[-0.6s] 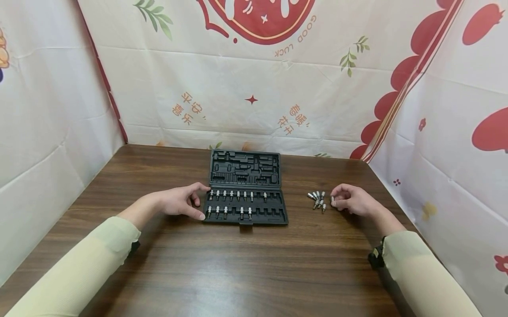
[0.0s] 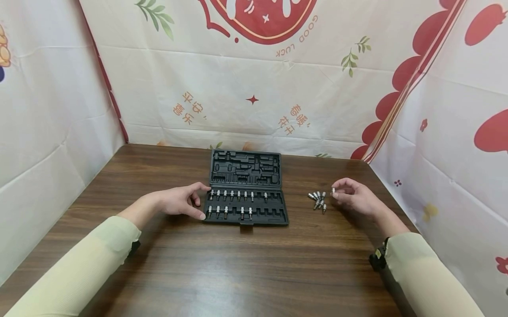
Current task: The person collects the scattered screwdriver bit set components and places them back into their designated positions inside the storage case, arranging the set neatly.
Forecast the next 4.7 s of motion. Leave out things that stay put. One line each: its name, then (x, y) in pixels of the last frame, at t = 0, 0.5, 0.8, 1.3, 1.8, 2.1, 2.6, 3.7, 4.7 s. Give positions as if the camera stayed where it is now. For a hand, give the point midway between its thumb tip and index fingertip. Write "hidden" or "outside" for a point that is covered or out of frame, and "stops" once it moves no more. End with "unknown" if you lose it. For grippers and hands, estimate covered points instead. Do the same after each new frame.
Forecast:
silver screwdriver bit socket: (333, 191) (325, 187) (321, 184) (306, 187) (291, 186) (282, 185) (273, 186) (261, 189) (259, 194)
right hand: (340, 192) (333, 187) (328, 184) (314, 187) (299, 186) (292, 185) (282, 185) (269, 189) (267, 195)

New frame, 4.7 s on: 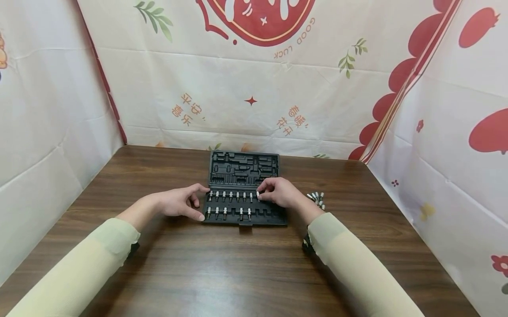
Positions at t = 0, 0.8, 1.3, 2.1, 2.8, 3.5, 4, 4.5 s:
right hand: (266, 195) (266, 194) (266, 195) (267, 195) (280, 188) (321, 193) (336, 200) (335, 209)

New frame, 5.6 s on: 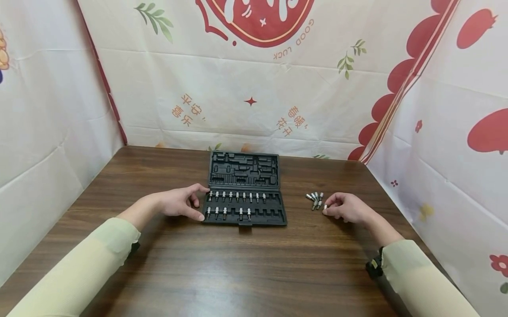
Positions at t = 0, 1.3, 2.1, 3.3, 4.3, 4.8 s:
silver screwdriver bit socket: (325, 208) (316, 194) (296, 187) (274, 193) (271, 197) (271, 197)
right hand: (333, 210) (324, 196) (304, 188) (282, 194) stops

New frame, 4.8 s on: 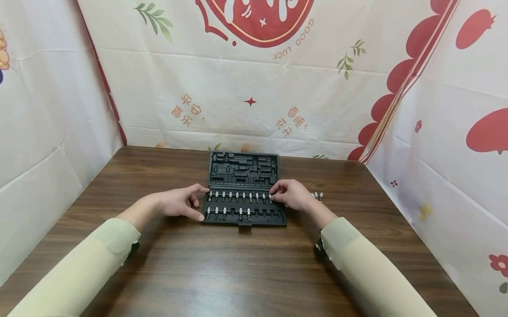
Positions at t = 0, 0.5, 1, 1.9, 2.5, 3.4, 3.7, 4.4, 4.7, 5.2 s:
right hand: (280, 196) (280, 196) (281, 195) (310, 188) (332, 190) (329, 204) (331, 205) (331, 208) (331, 207) (327, 202)

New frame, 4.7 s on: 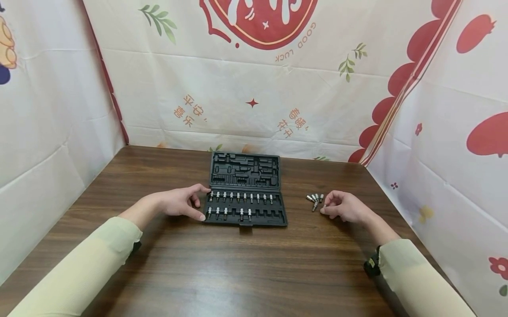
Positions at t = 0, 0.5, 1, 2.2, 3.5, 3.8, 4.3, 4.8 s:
silver screwdriver bit socket: (323, 209) (321, 203) (316, 196) (297, 192) (282, 192) (280, 194) (278, 198) (278, 198)
right hand: (331, 209) (328, 203) (323, 196) (304, 192) (290, 193) (289, 194) stops

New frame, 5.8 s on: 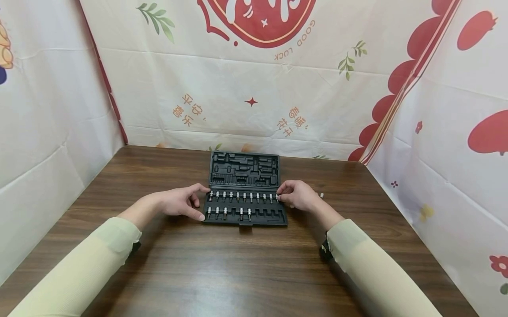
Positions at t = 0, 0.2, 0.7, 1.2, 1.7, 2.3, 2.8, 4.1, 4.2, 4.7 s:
right hand: (286, 196) (286, 197) (286, 197) (292, 194) (322, 190) (333, 198) (330, 196) (335, 200) stops

